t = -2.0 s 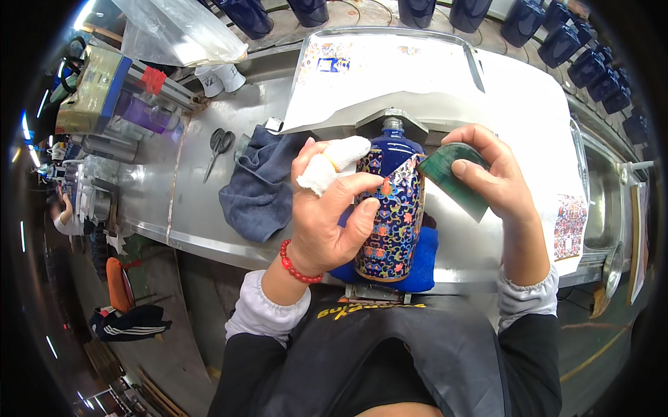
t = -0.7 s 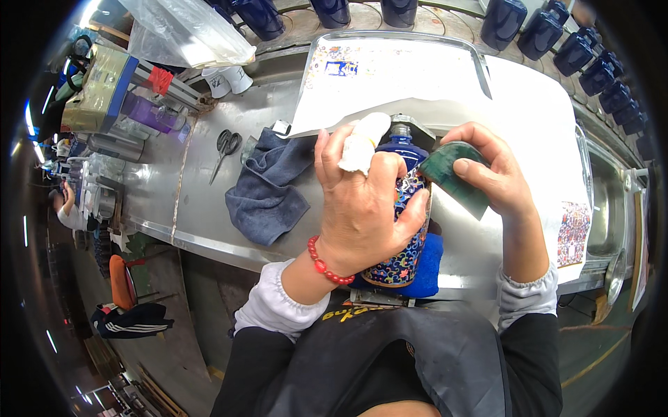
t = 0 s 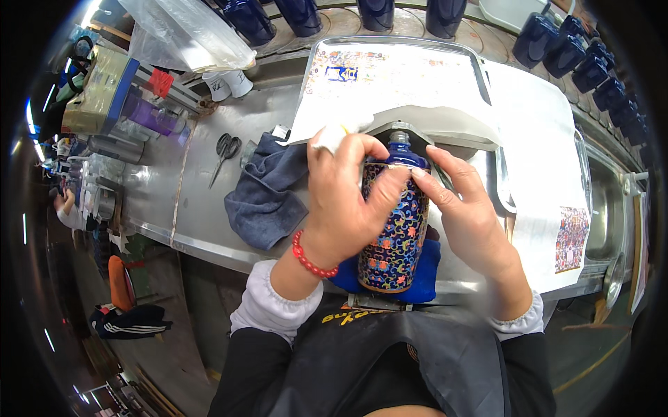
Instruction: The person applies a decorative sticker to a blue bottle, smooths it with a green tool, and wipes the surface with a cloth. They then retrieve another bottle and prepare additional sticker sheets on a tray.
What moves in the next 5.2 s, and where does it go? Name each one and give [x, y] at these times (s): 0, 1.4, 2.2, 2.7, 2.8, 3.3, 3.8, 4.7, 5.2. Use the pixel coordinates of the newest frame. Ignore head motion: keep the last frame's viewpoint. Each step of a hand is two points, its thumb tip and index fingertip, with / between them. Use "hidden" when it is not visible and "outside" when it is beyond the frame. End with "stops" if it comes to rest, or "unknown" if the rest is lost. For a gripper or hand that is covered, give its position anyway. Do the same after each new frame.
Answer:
green squeegee card: hidden hidden hidden hidden hidden hidden hidden [435, 162] [416, 189]
left hand: [405, 172]/[379, 158] [411, 243]/[405, 186] [403, 226]/[397, 173] [392, 225]/[378, 163] [395, 224]/[377, 166] [400, 228]/[384, 164] [395, 231]/[381, 163] [380, 243]/[350, 160] [387, 287]/[362, 190]
right hand: [435, 198]/[415, 172] [446, 201]/[416, 160] [446, 205]/[417, 163] [449, 210]/[421, 166] [448, 209]/[419, 166] [445, 206]/[412, 167] [446, 201]/[412, 162] [429, 168]/[428, 153] [438, 202]/[423, 186]

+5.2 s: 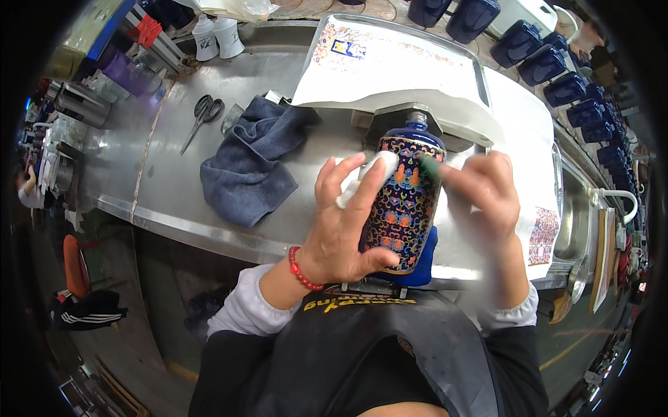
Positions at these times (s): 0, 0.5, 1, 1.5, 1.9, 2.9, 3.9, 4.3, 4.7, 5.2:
green squeegee card: [434, 170] [476, 195] hidden hidden hidden [438, 172] [407, 250] [456, 222] [446, 239] [451, 240]
left hand: [400, 267]/[379, 164] [397, 281]/[380, 186] [411, 274]/[397, 175] [412, 271]/[395, 171] [420, 276]/[407, 165] [408, 286]/[396, 202] [390, 264]/[368, 190] [416, 288]/[421, 219] [391, 286]/[371, 200] [400, 221]/[388, 163]
right hand: [451, 186]/[446, 167] [466, 205]/[466, 169] [439, 216]/[419, 183] [441, 213]/[419, 178] [458, 201]/[456, 160] [455, 193]/[455, 172] [423, 257]/[413, 247] [454, 223]/[454, 213] [431, 253]/[430, 231] [447, 246]/[450, 233]

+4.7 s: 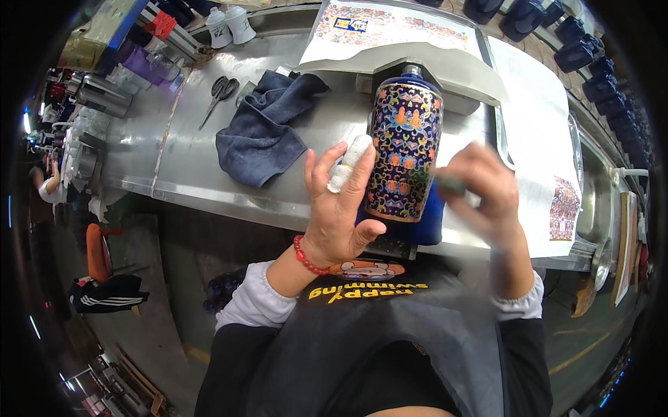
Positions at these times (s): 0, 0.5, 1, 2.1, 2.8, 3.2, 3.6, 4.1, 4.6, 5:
green squeegee card: [449, 185] [459, 194] [450, 193] [445, 184] [464, 161] [463, 163] [461, 164] [460, 166] [413, 239] hidden
left hand: [391, 233]/[371, 149] [402, 169]/[383, 111] [395, 174]/[385, 104] [409, 239]/[389, 174] [405, 239]/[382, 147] [409, 237]/[390, 153] [408, 243]/[395, 159] [395, 253]/[394, 203] [385, 225]/[371, 154] [387, 213]/[366, 147]
right hand: [436, 203]/[430, 174] [455, 199]/[457, 186] [449, 200]/[450, 186] [442, 183]/[443, 175] [461, 170]/[459, 143] [432, 191]/[414, 157] [436, 187]/[417, 154] [454, 174]/[450, 141] [430, 244]/[425, 231] [429, 236]/[404, 211]

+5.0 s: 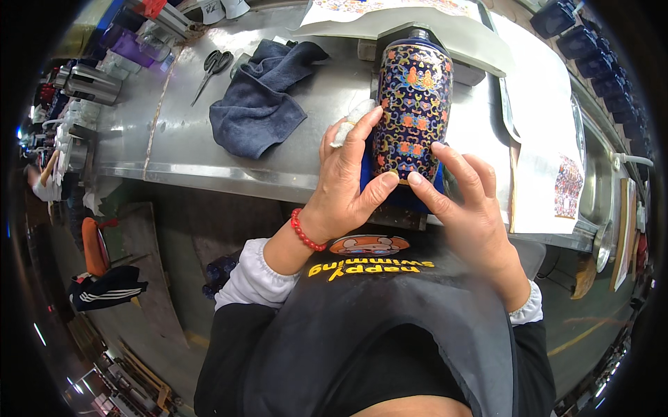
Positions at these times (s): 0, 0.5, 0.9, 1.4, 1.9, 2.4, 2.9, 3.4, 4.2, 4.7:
green squeegee card: hidden hidden hidden [437, 201] [434, 201] [424, 177] [450, 188] [457, 182] [483, 172] [462, 167]
left hand: [397, 179]/[373, 110] [397, 178]/[375, 109] [397, 173]/[372, 107] [405, 179]/[370, 105] [397, 181]/[367, 111] [404, 184]/[388, 112] [407, 191]/[372, 111] [408, 219]/[410, 126] [439, 166]/[453, 130] [406, 185]/[395, 108]
right hand: [440, 205]/[415, 177] [440, 208]/[416, 184] [450, 198]/[434, 171] [443, 216]/[447, 204] [441, 218]/[446, 211] [431, 181]/[443, 154] [442, 177]/[455, 155] [456, 177]/[464, 155] [482, 168]/[486, 148] [459, 159]/[468, 135]

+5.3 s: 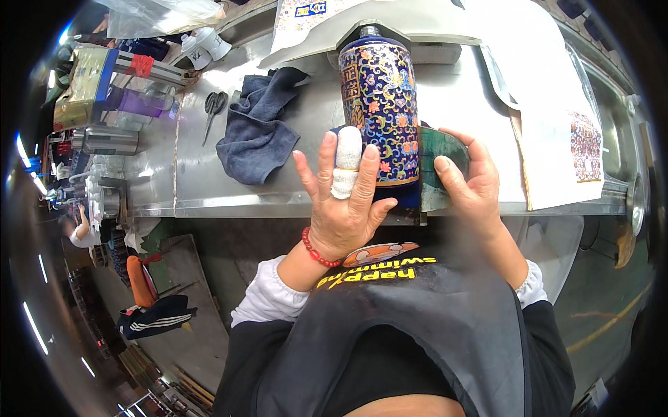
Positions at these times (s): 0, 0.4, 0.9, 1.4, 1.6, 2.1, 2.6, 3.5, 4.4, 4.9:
green squeegee card: [441, 164] [439, 164] [438, 168] [438, 170] [440, 160] [398, 44] [394, 182] [447, 120] [443, 123] [450, 81]
left hand: [398, 203]/[375, 147] [408, 193]/[358, 114] [388, 190]/[346, 115] [402, 186]/[344, 114] [404, 195]/[344, 113] [398, 185]/[349, 114] [398, 187]/[353, 109] [406, 139]/[365, 48] [385, 100]/[344, 30] [425, 207]/[421, 130]
right hand: [436, 162]/[438, 130] [434, 162]/[437, 132] [433, 168]/[433, 135] [435, 171]/[436, 140] [437, 159]/[438, 136] [399, 65]/[392, 42] [414, 162]/[391, 150] [442, 116]/[443, 115] [438, 117]/[440, 116] [444, 91]/[443, 75]

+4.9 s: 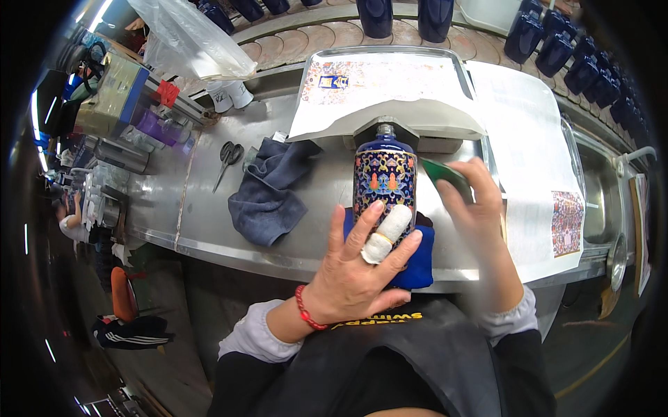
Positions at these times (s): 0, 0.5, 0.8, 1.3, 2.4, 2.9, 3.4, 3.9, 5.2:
blue bottle with ornate patterned sticker: [385, 198] [385, 203] [385, 202] [384, 205] [383, 201] [384, 203] [381, 210] [361, 231] [193, 348]
green squeegee card: [447, 180] [396, 192] [405, 176] [411, 202] [411, 264] hidden hidden hidden hidden
left hand: [410, 288]/[415, 228] [393, 271]/[370, 219] [387, 263]/[356, 210] [377, 242]/[368, 156] [387, 272]/[348, 198] [350, 231]/[344, 170] [370, 134]/[384, 145] [303, 162]/[321, 159] [189, 350]/[187, 353]
right hand: [440, 189]/[442, 175] [415, 206]/[409, 190] [411, 203]/[403, 187] [424, 224]/[419, 208] [417, 285]/[412, 278] [435, 259]/[437, 235] [410, 267]/[422, 236] [412, 258]/[421, 229] [239, 244]/[210, 243]

